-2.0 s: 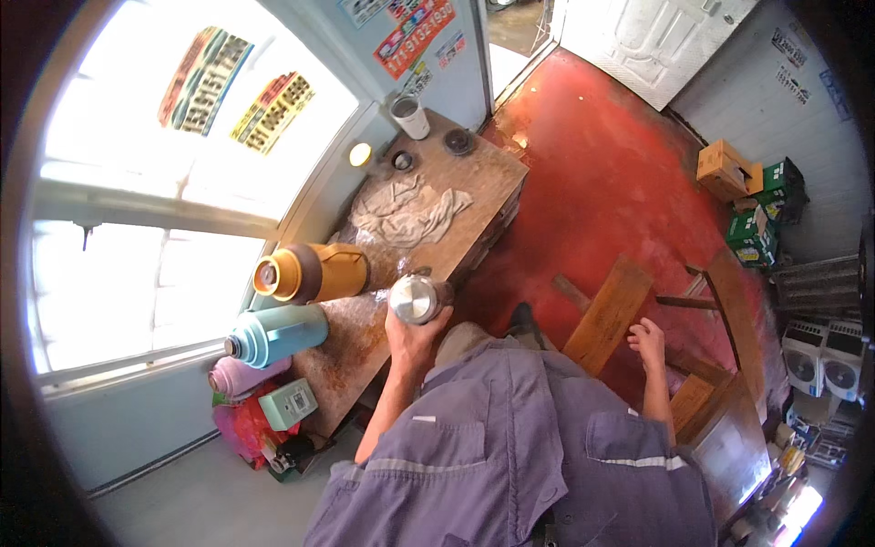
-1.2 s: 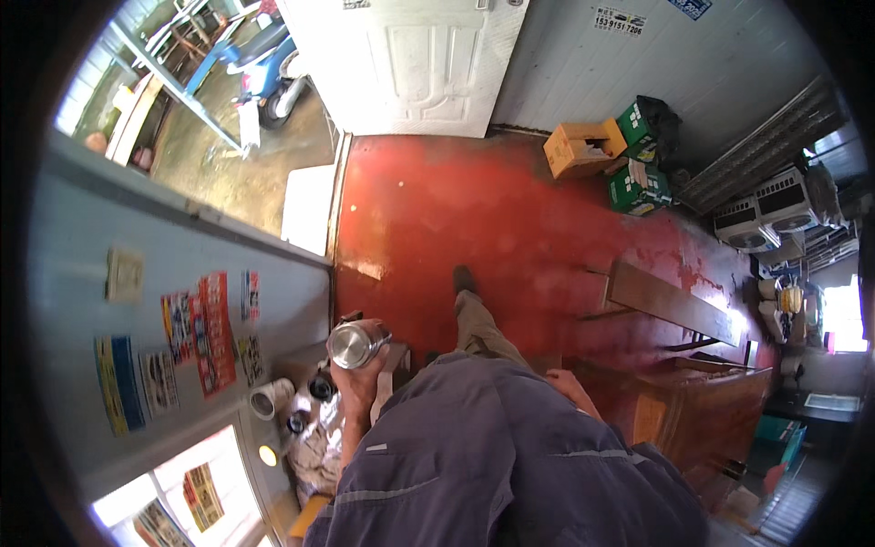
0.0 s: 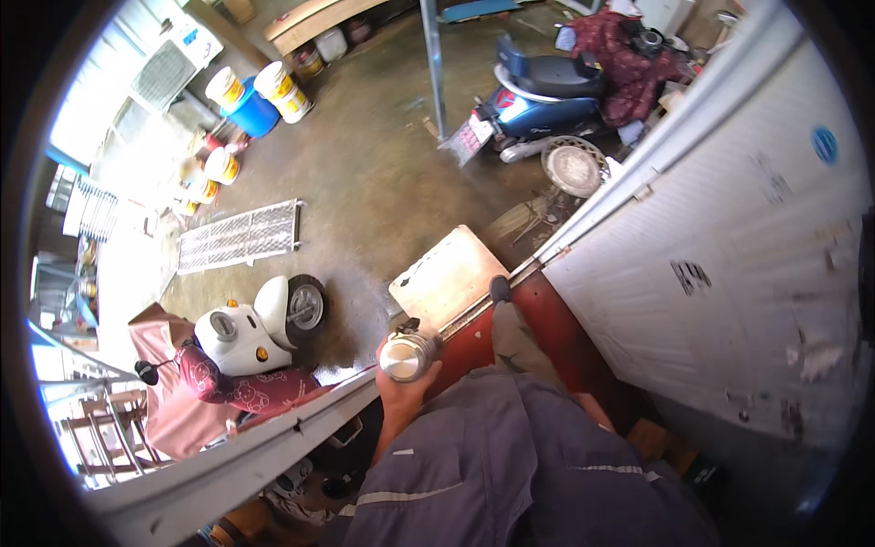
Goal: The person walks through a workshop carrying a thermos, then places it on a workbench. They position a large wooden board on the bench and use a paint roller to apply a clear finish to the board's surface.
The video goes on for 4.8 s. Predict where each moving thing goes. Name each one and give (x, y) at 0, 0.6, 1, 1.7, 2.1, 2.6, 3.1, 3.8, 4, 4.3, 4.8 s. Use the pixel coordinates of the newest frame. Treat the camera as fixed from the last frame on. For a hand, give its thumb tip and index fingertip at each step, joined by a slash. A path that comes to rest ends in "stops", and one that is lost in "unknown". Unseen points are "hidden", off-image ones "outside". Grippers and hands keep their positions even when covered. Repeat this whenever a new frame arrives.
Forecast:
clear thermos with steel lid: (406, 356) (307, 280) (282, 261) (206, 235) (176, 253) (142, 281) (119, 304) (99, 290) (97, 290) (88, 292) (80, 294)
left hand: (441, 367)/(403, 336) (330, 267)/(306, 274) (297, 250)/(283, 261) (213, 221)/(206, 236) (180, 240)/(175, 255) (144, 269)/(142, 283) (120, 294)/(120, 305) (100, 287)/(98, 293) (97, 283)/(97, 292) (89, 285)/(89, 293) (81, 291)/(80, 297)
right hand: (575, 393)/(573, 393) (507, 173)/(505, 174) (432, 199)/(434, 202) (290, 146)/(290, 149) (237, 187)/(238, 187) (196, 227)/(200, 229) (149, 248)/(153, 248) (138, 255)/(140, 255) (135, 246)/(136, 246) (103, 252)/(105, 251) (113, 255)/(114, 253)

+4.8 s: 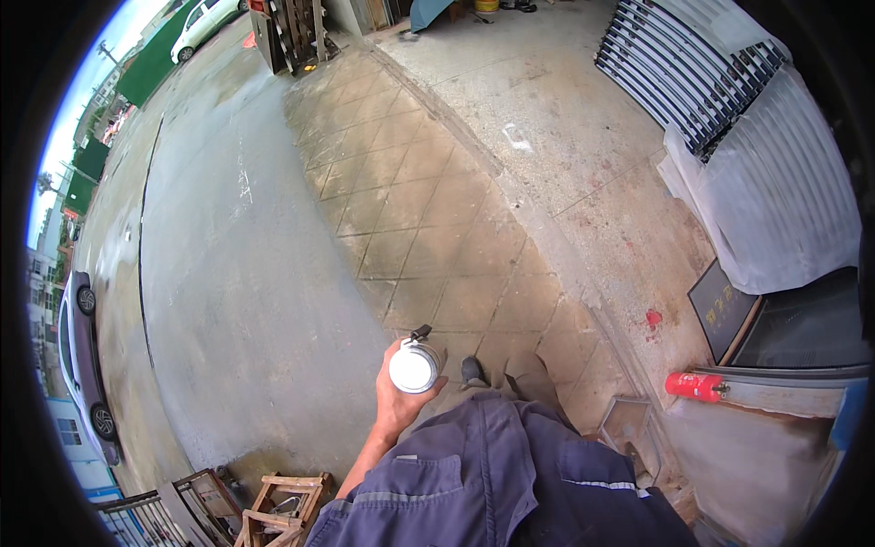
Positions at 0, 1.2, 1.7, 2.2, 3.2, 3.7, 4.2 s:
clear thermos with steel lid: (416, 366) outside outside outside outside outside outside
left hand: (436, 385)/(398, 346) (416, 0)/outside outside outside outside outside outside
right hand: (567, 439)/(571, 441) (529, 127)/(529, 137) (506, 32)/(505, 36) (521, 1)/(519, 3) outside (584, 2)/(583, 2) outside

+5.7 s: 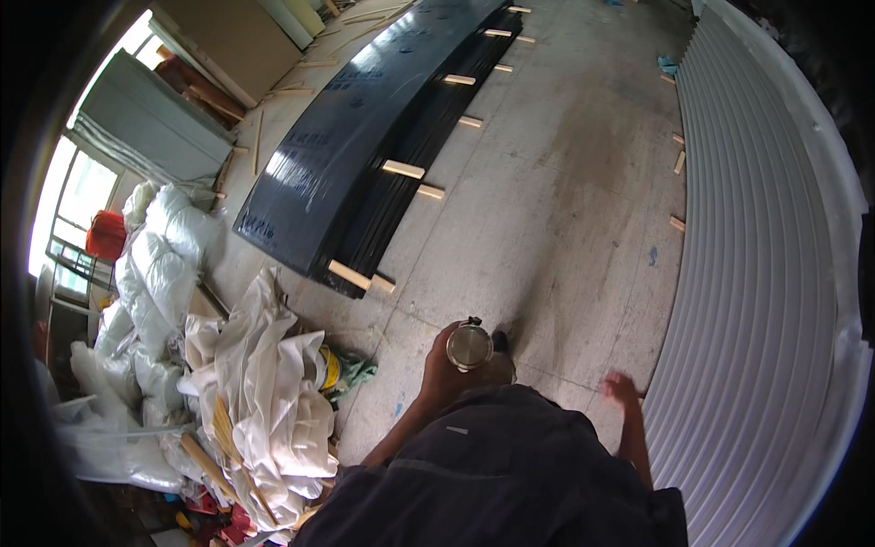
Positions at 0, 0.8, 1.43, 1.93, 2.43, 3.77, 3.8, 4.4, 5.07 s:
clear thermos with steel lid: (470, 346) (540, 79) (549, 19) outside outside outside outside outside outside
left hand: (497, 365)/(470, 322) (559, 87)/(534, 73) (558, 23)/(545, 15) outside outside outside outside outside outside
right hand: (611, 387)/(612, 384) (650, 155)/(648, 156) (627, 155)/(629, 159) (627, 83)/(627, 84) (620, 50)/(622, 54) (641, 26)/(640, 27) (641, 25)/(641, 27) (671, 19)/(670, 20) (682, 29)/(679, 29)

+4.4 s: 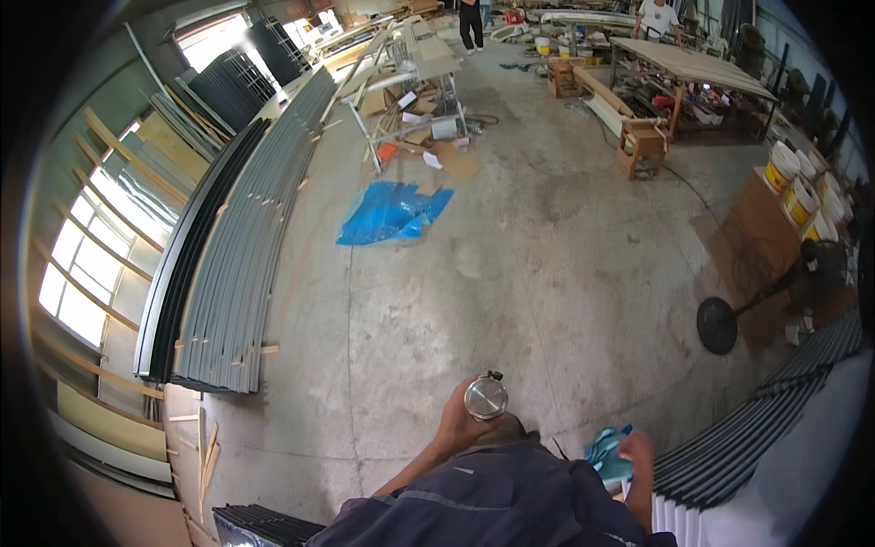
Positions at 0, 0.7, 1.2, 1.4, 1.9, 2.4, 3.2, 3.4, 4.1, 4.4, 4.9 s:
clear thermos with steel lid: (485, 398) (614, 214) (654, 153) (663, 141) (694, 117) (705, 98) (731, 102) (737, 106) (776, 148) (785, 163) (781, 165)
left hand: (501, 419)/(479, 380) (623, 228)/(611, 208) (665, 164)/(653, 153) (672, 151)/(662, 142) (697, 122)/(689, 112) (712, 105)/(706, 100) (733, 105)/(731, 102) (740, 109)/(738, 108) (774, 147)/(777, 150) (783, 163)/(786, 165) (773, 164)/(776, 166)
right hand: (624, 438)/(622, 439) (651, 408)/(644, 411) (710, 280)/(710, 280) (725, 213)/(722, 214) (713, 231)/(712, 236) (747, 171)/(747, 173) (739, 162)/(738, 167) (743, 163)/(742, 168) (746, 163)/(744, 163) (741, 157)/(739, 156) (751, 161)/(749, 160)

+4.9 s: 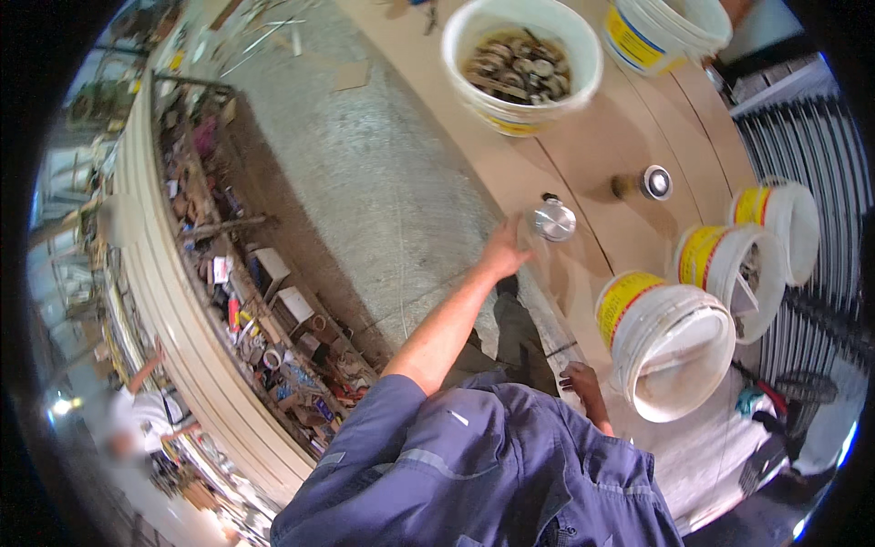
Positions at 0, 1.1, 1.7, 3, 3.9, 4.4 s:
long tan wooden board: (178, 325) (178, 325) (178, 325) (174, 205) (203, 218) (194, 207)
long tan wooden board: (165, 335) (165, 335) (165, 335) (165, 335) (165, 335) (142, 238)
left hand: (534, 250)/(518, 215) (292, 293)/(296, 294) (252, 258)/(257, 262) (175, 248)/(185, 247) (177, 267)/(184, 264) (171, 268)/(179, 274)
right hand: (567, 368)/(564, 373) (355, 206)/(360, 210) (298, 117)/(304, 121) (151, 139)/(156, 140) (152, 141)/(156, 139) (150, 162)/(153, 162)

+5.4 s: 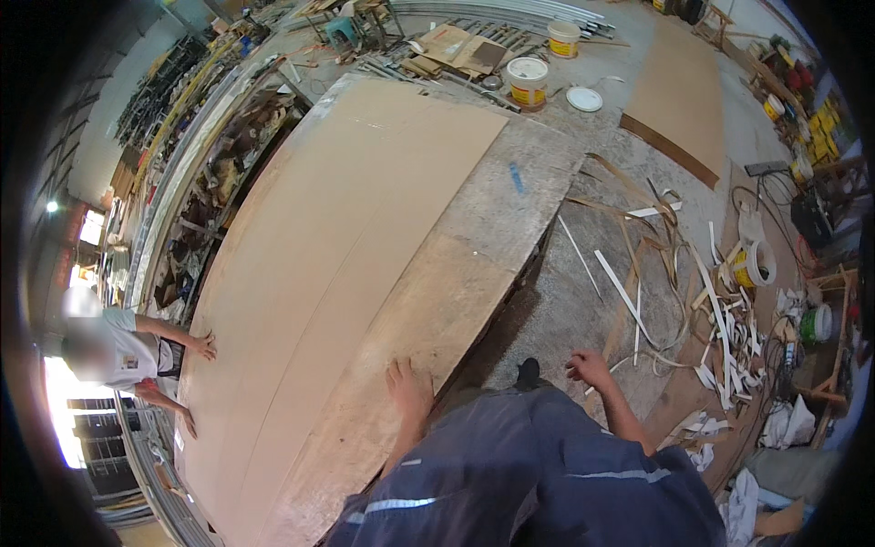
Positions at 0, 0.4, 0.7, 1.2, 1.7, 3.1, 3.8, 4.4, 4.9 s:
left hand: (423, 372)/(407, 362) (520, 275)/(515, 261) (557, 212)/(553, 199) (563, 145)/(557, 137) (530, 125)/(518, 121) (466, 116)/(451, 119) (465, 118)/(452, 121) (431, 99)/(414, 98) (430, 105)/(414, 103)
right hand: (572, 361)/(569, 361) (624, 367)/(620, 374) (648, 337)/(645, 345) (674, 232)/(676, 240) (614, 104)/(613, 111) (468, 107)/(466, 118) (438, 92)/(433, 100) (428, 89)/(424, 97) (429, 89)/(426, 97)

